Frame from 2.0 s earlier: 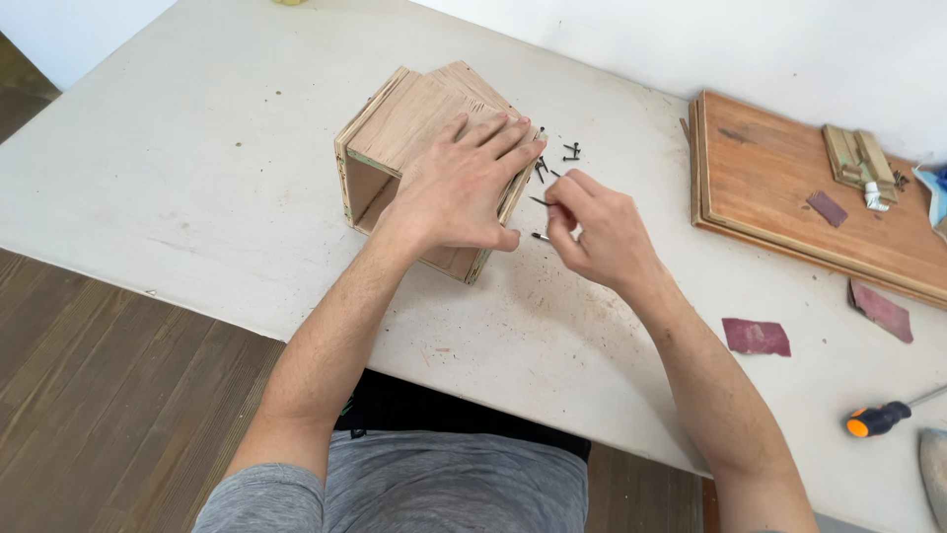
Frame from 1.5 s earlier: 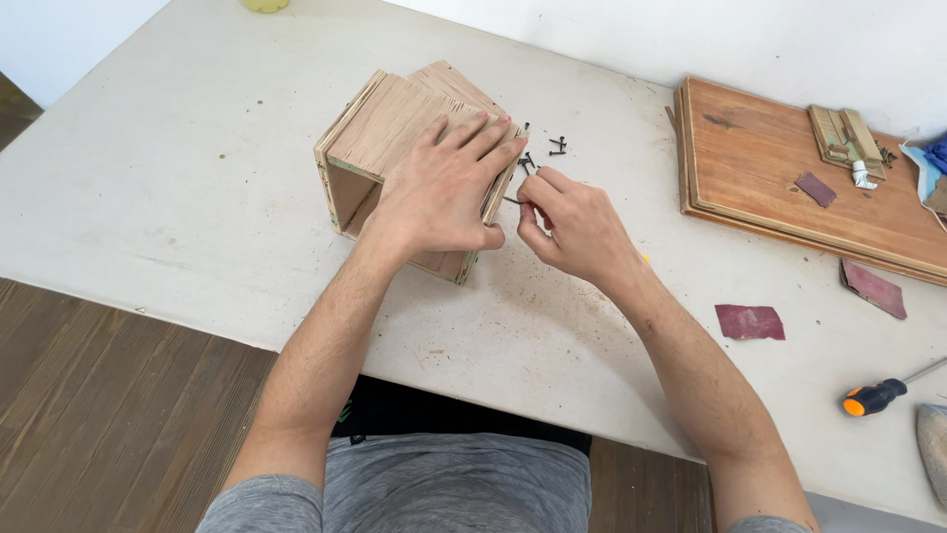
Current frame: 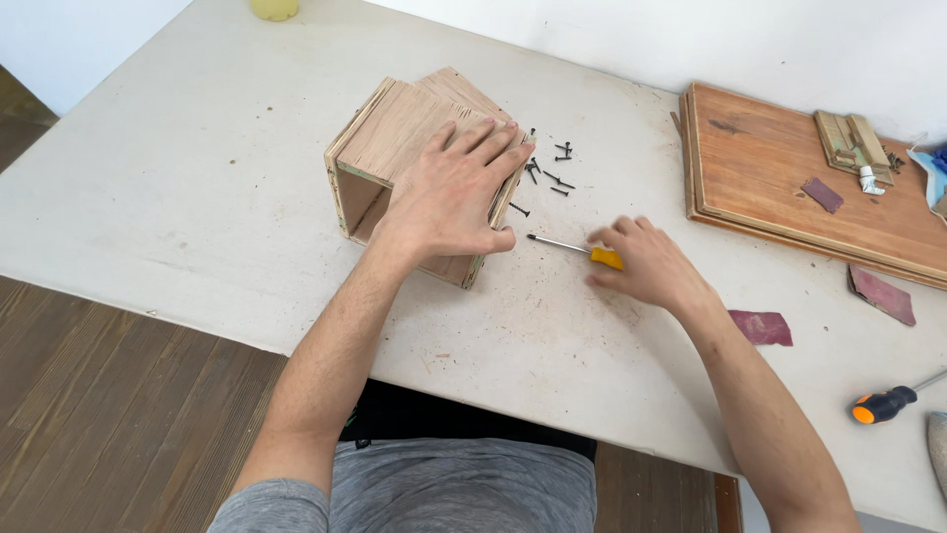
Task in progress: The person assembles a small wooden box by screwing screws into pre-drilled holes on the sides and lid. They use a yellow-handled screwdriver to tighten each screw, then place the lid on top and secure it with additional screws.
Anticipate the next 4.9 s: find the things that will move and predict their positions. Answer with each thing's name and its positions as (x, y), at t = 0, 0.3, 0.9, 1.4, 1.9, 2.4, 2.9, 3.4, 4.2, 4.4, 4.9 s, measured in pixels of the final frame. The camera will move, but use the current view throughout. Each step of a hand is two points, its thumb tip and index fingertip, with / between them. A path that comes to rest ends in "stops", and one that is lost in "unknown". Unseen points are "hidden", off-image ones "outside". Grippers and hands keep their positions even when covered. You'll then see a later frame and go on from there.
yellow-handled screwdriver: (595, 253) (613, 245) (623, 248) (619, 249) (625, 238) (620, 244) (618, 242) stops
left hand: (500, 239)/(531, 153) (507, 235)/(531, 197) (519, 217)/(529, 216) (518, 216)/(525, 213) (497, 236)/(527, 148) (495, 237)/(527, 150) (492, 237)/(527, 148) (493, 238)/(527, 149) (495, 239)/(527, 151) (494, 240)/(526, 150) (508, 242)/(515, 145)
right hand: (588, 273)/(591, 242) (626, 261)/(620, 240) (636, 263)/(640, 240) (633, 261)/(637, 242) (638, 245)/(648, 230) (629, 249)/(622, 241) (624, 256)/(622, 233) (625, 254)/(633, 234) (623, 251)/(620, 227) (630, 251)/(636, 232) (631, 240)/(629, 243)

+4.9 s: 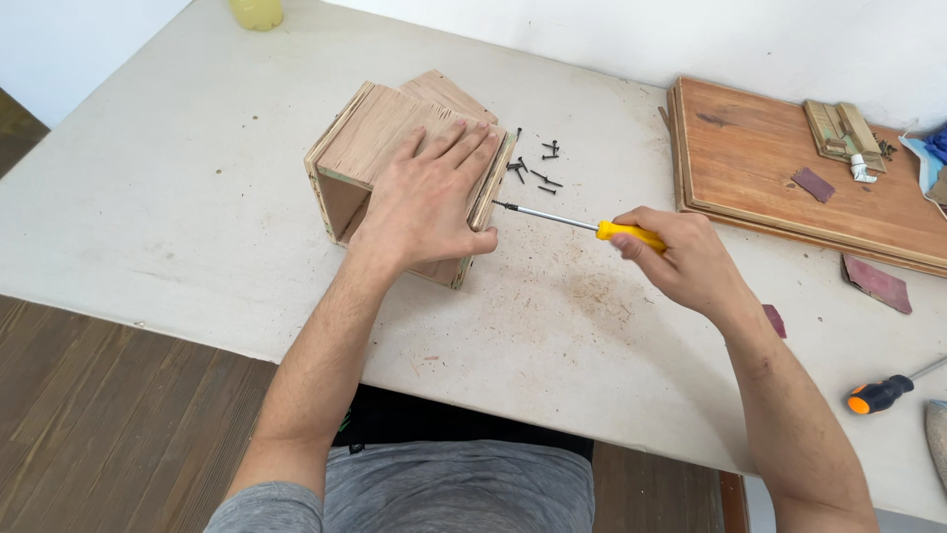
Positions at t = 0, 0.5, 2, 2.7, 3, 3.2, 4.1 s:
left hand: (492, 239)/(496, 142) (483, 238)/(493, 141) (497, 247)/(447, 137) (480, 221)/(468, 178) (488, 229)/(459, 175) (493, 224)/(453, 168) (488, 215)/(461, 177)
right hand: (615, 233)/(614, 236) (611, 237)/(611, 220) (615, 242)/(626, 226) (612, 233)/(620, 216) stops

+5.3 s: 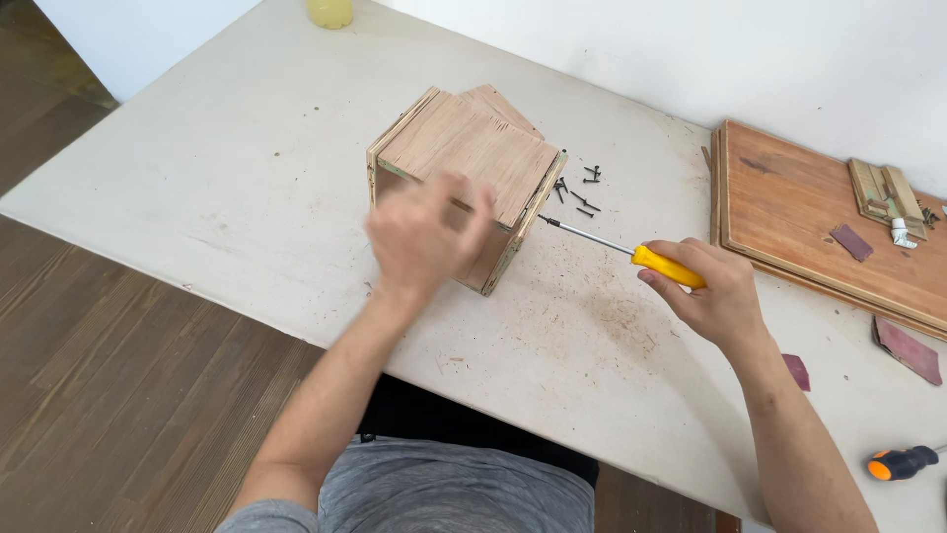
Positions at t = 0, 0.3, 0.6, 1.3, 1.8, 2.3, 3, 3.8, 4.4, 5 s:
left hand: (498, 203)/(471, 176) (454, 140)/(411, 101) (463, 147)/(412, 103) (463, 145)/(415, 102) (457, 146)/(416, 102) (453, 149)/(414, 107) (458, 157)/(419, 112) (446, 155)/(422, 110) (441, 157)/(422, 108) (496, 227)/(530, 174)
right hand: (645, 273)/(648, 248) (638, 275)/(647, 256) (645, 267)/(634, 274) (645, 280)/(654, 268) (643, 266)/(649, 271) (647, 266)/(656, 270) (641, 278)/(637, 265) (642, 275)/(643, 268) (641, 271)/(645, 255) (647, 276)/(646, 252)

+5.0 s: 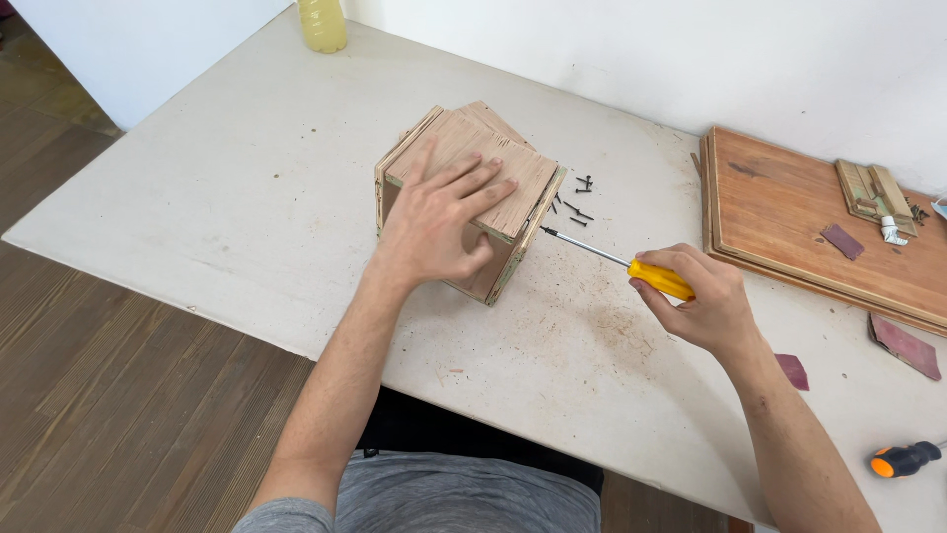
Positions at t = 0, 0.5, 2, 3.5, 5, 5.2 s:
left hand: (489, 239)/(520, 186) (491, 219)/(528, 180) (499, 216)/(531, 177) (498, 213)/(532, 177) (495, 217)/(529, 176) (495, 220)/(528, 179)
right hand: (639, 281)/(636, 258) (633, 284)/(635, 261) (632, 257)/(613, 286) (630, 259)/(639, 266) (627, 258)/(649, 259) (625, 257)/(635, 300)

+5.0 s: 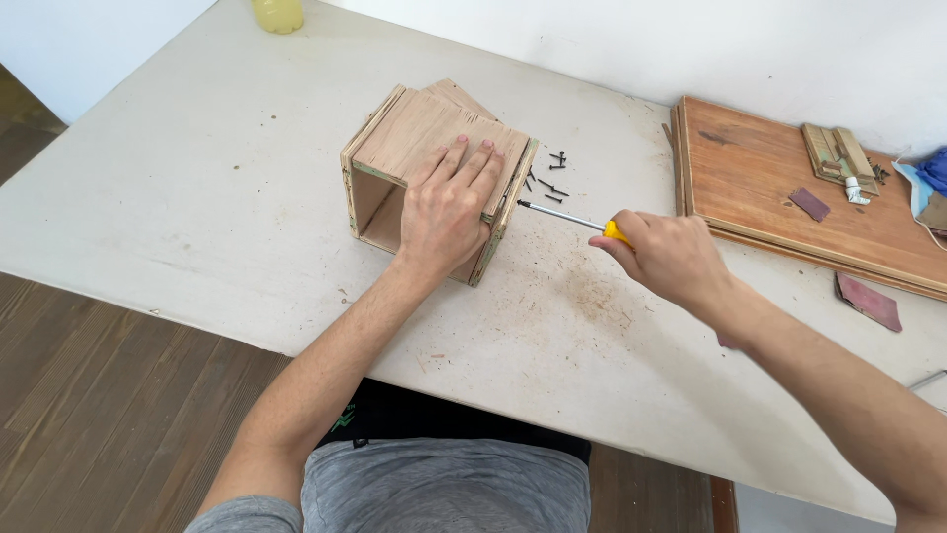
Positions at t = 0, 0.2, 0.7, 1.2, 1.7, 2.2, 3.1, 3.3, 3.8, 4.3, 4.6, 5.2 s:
right hand: (602, 234)/(623, 233) (600, 233)/(611, 275) (604, 230)/(606, 275) (600, 235)/(610, 273) (602, 231)/(606, 269) (603, 229)/(605, 262) (598, 220)/(627, 263) (599, 229)/(625, 241) (596, 221)/(625, 256) (591, 221)/(627, 255) (590, 227)/(624, 237) (590, 224)/(622, 241)

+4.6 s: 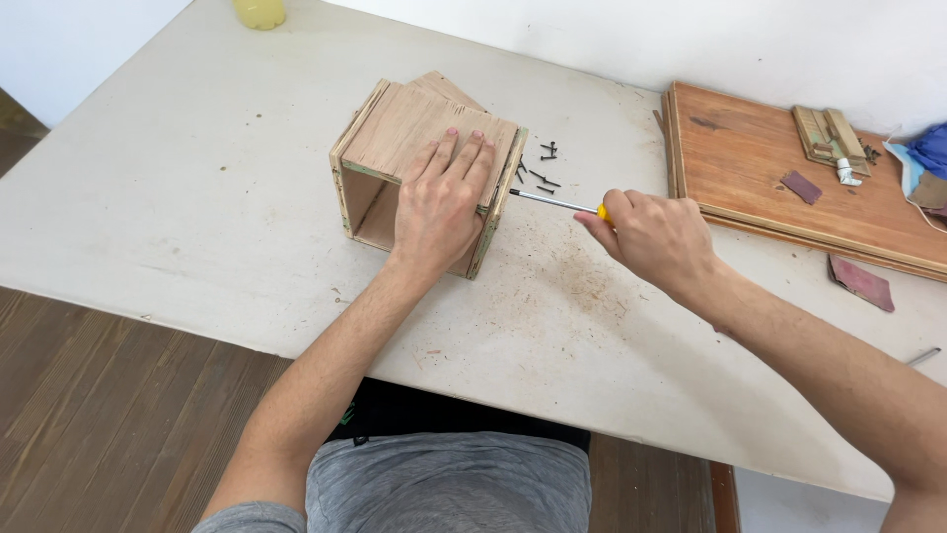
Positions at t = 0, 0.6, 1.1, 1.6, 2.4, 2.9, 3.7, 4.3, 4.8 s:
yellow-handled screwdriver: (601, 212) (604, 208) (582, 220) (580, 220) (578, 214) (610, 185) (603, 184) (598, 191) (604, 182)
right hand: (583, 216)/(618, 225) (583, 214)/(616, 229) (568, 214)/(614, 248) (567, 206)/(614, 249) (576, 202)/(610, 252) (602, 195)/(611, 189) (595, 184)/(602, 169) (585, 196)/(598, 207) (594, 186)/(604, 185)

